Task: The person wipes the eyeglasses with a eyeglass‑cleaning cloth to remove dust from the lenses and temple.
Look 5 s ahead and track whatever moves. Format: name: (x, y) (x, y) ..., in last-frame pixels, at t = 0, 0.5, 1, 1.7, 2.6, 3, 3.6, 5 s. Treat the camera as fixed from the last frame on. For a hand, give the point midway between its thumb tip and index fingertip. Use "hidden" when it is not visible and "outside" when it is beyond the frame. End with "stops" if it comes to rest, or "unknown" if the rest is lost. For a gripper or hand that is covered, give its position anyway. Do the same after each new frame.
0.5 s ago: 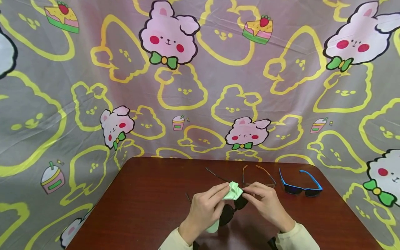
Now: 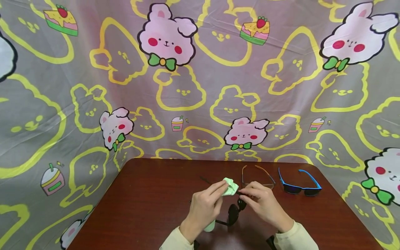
black sunglasses: (236, 208) (239, 210) (241, 215) (239, 220) (242, 222) (244, 223) (247, 227) (255, 230)
light green cleaning cloth: (229, 189) (229, 192) (233, 194) (230, 194) (224, 193) (221, 192) (200, 222) (213, 197)
left hand: (225, 190) (231, 197) (231, 197) (228, 194) (222, 191) (218, 191) (216, 192) (211, 197)
right hand: (240, 196) (238, 198) (237, 199) (235, 200) (240, 201) (242, 202) (246, 203) (252, 207)

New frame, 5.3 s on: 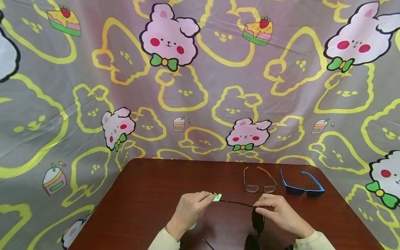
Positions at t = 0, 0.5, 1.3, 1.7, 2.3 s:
black sunglasses: (257, 233) (262, 231) (282, 236) stops
light green cleaning cloth: (216, 198) (190, 223) (198, 216) (196, 225) (196, 220)
left hand: (213, 198) (207, 197) (199, 205) (199, 211) (199, 203)
right hand: (255, 209) (265, 207) (294, 216) (300, 226) (301, 230)

